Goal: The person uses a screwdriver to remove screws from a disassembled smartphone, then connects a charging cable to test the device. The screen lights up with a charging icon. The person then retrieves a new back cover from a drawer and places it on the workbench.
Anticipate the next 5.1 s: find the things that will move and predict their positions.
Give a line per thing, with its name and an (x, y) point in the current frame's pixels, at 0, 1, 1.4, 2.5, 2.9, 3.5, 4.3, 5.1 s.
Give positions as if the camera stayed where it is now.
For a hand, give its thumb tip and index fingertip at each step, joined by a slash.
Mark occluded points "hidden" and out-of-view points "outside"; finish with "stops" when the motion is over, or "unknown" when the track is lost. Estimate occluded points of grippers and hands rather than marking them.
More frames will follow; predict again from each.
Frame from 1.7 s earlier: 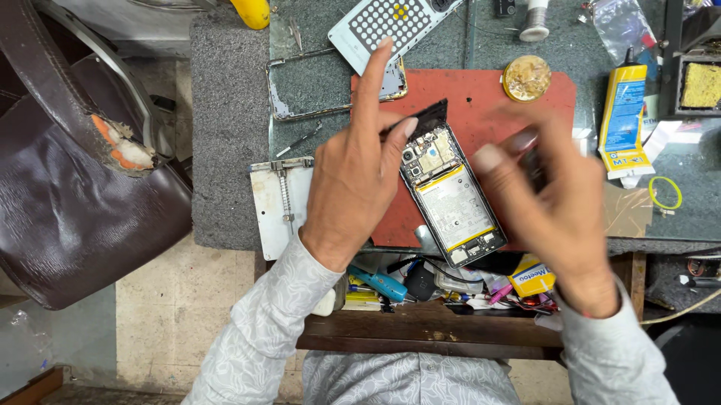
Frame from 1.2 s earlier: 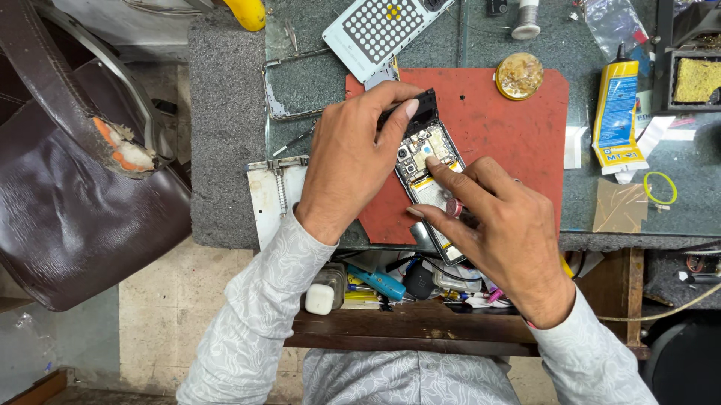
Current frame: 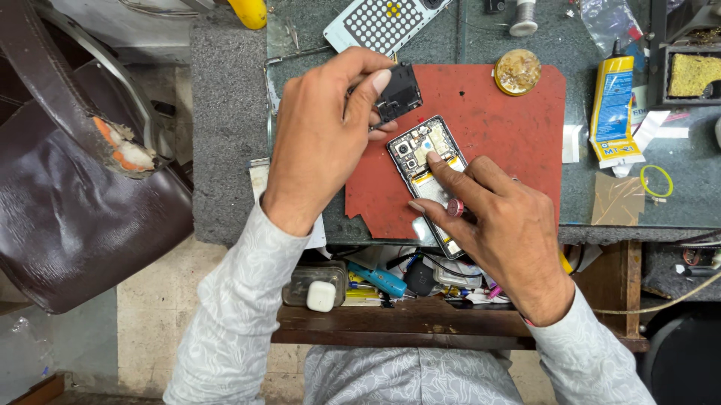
small black motherboard cover: (392, 93) (441, 171) (447, 174) (435, 170) (430, 170) (428, 172) (375, 150) (368, 149)
silver precision screwdriver with red cap: (455, 207) (531, 193) (531, 192) (540, 184) (541, 191) (540, 198) (524, 119) (520, 134)
left hand: (383, 76)/(392, 67) (428, 171)/(429, 155) (436, 176)/(434, 158) (466, 180)/(468, 155) (458, 184)/(461, 161) (446, 181)/(452, 167) (383, 142)/(398, 110) (368, 154)/(363, 118)
right hand: (417, 206)/(429, 156) (475, 176)/(463, 171) (478, 175)/(468, 171) (487, 173)/(471, 167) (481, 185)/(470, 172) (466, 191)/(465, 181) (493, 112)/(494, 99) (508, 134)/(517, 133)

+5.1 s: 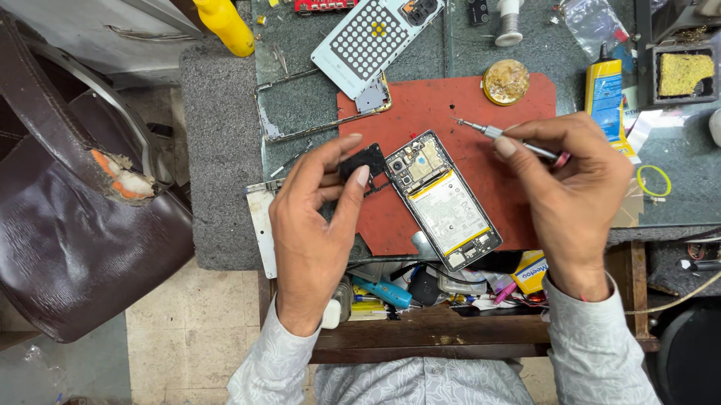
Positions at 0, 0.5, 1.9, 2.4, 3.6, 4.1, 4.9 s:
disassembled smartphone: (443, 200) (443, 200) (421, 189) (404, 179) (446, 180) (448, 180) (452, 179)
small black motherboard cover: (363, 166) (340, 82) (354, 33) stops
left hand: (362, 171)/(356, 137) (320, 75)/(321, 28) (461, 271)/(448, 225) (421, 259)/(423, 223) (467, 248)/(470, 209) (401, 169)/(391, 136) (466, 251)/(438, 206)
right hand: (501, 141)/(510, 139) (500, 150)/(509, 143) (440, 164)/(458, 159) (438, 181)/(449, 165) (500, 146)/(501, 145) unknown

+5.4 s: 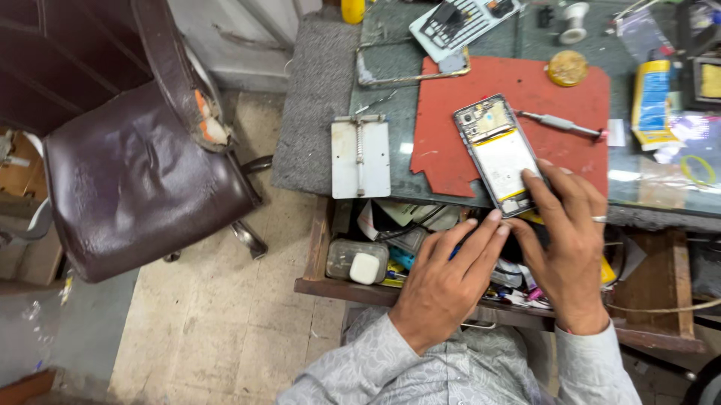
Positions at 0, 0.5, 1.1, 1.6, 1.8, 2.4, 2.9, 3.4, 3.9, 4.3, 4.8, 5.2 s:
disassembled smartphone: (502, 155) (501, 149) (492, 154) (457, 215) (453, 229) (442, 234) (441, 233) (429, 226) (415, 215) (450, 225) stops
beige charging cable with black plug: (667, 309) (667, 309) (667, 309) (667, 309) (667, 309) (667, 309) outside (662, 305) (684, 298) (691, 301) outside (720, 301)
left hand: (483, 268)/(500, 225) (471, 247)/(470, 235) (459, 233)/(469, 227) (415, 199)/(483, 208) (414, 205)/(481, 221) (411, 209)/(465, 219) (408, 207)/(465, 218) (385, 205)/(453, 213) (366, 196)/(437, 188) (421, 226)/(424, 157) (442, 240)/(407, 150) (454, 235)/(407, 152)
right hand: (511, 220)/(529, 173) (506, 207)/(525, 167) (503, 214)/(514, 182) (475, 284)/(491, 256) (524, 273)/(535, 253) (645, 307)/(634, 274) outside (477, 357)/(473, 307) (481, 333)/(489, 308) (510, 317)/(529, 305) (509, 317)/(523, 299) (508, 313)/(521, 299)

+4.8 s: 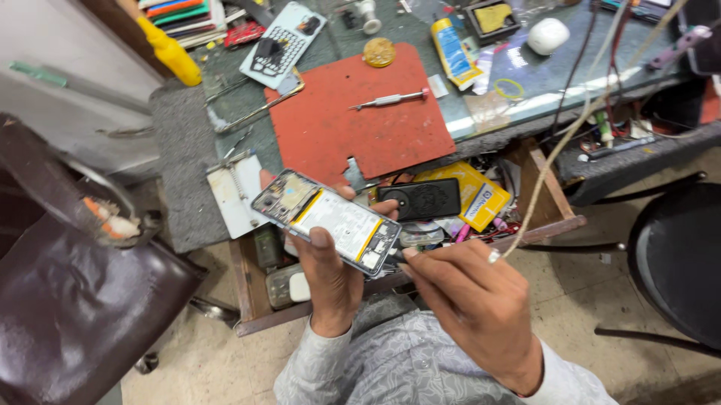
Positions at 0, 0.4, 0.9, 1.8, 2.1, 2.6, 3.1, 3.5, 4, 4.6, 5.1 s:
disassembled smartphone: (326, 222) (333, 222) (353, 195) (368, 179) (365, 176) (363, 179) (367, 177) (374, 179) stops
beige charging cable with black plug: (539, 186) (548, 185) (564, 179) (563, 144) (555, 143) (549, 128) (549, 139) (538, 150) (534, 159) (530, 162) (526, 165)
left hand: (314, 236)/(281, 172) (325, 228)/(282, 174) (328, 207)/(279, 165) (356, 196)/(322, 167) (355, 192)/(349, 173) (353, 190)/(353, 178) (355, 194)/(348, 209) (366, 195)/(370, 196) (366, 197)/(371, 191) (364, 196)/(370, 185) (366, 198)/(372, 199)
right hand: (413, 273)/(411, 253) (415, 270)/(412, 254) (439, 239)/(438, 221) (434, 217)/(437, 200) (425, 210)/(431, 197) (418, 205)/(425, 194) (426, 211)/(431, 197) (431, 211)/(435, 199) stops

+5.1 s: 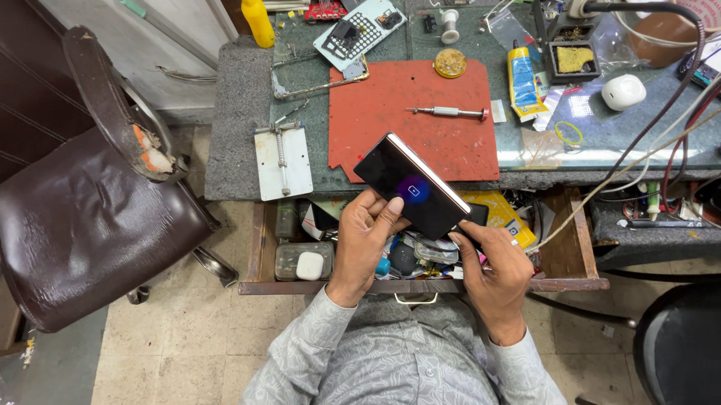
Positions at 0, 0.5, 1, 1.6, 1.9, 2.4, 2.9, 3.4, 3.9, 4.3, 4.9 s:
disassembled smartphone: (411, 187) (410, 187) (411, 188) (417, 189) (426, 197) (429, 208) (439, 221) (434, 222) (438, 205) (419, 145) (422, 156)
beige charging cable with black plug: (575, 211) (577, 207) (572, 213) (593, 204) stops
left hand: (398, 200)/(402, 203) (399, 199)/(408, 189) (401, 198)/(412, 191) (402, 201)/(415, 193) (407, 210)/(420, 201) (375, 202)/(376, 185) (388, 228)/(374, 212) (384, 226)/(371, 213) (355, 201)/(355, 194) (362, 213)/(363, 204) (390, 259)/(393, 249)
right hand: (456, 234)/(464, 225) (455, 236)/(464, 226) (457, 234)/(464, 225) (472, 222)/(487, 197) (461, 219)/(460, 199) (478, 235)/(481, 213) (498, 250)/(505, 234) (486, 251)/(492, 230) (481, 227)/(486, 205) (471, 167)/(454, 150) (585, 229)/(584, 227)

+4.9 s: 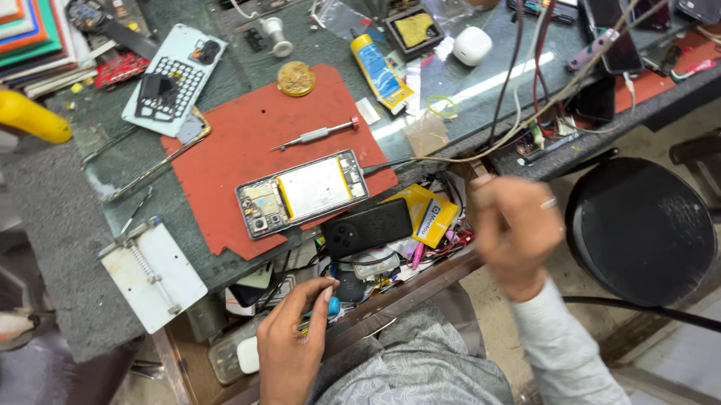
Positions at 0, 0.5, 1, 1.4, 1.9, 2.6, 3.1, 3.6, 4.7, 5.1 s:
red charging cable with white plug: (540, 56) (540, 56) (540, 56) (540, 56) (548, 74) (701, 120) (583, 213) (513, 194) (519, 178) (515, 171)
left hand: (328, 293)/(327, 281) (326, 295)/(326, 283) (317, 294)/(320, 285) (319, 294)/(321, 285) (319, 292)/(321, 282) (350, 283)/(350, 269) (449, 277)/(463, 248) (401, 252)/(391, 238) (377, 252)/(362, 195) (386, 256)/(368, 197)
right hand: (487, 186)/(485, 185) (551, 155)/(549, 138) (583, 148)/(576, 137) (570, 131)/(572, 126) (565, 156)/(551, 144) (700, 180)/(685, 169) (595, 180)/(596, 163) (432, 247)/(420, 228) (422, 210)/(418, 206) (415, 215)/(413, 211)

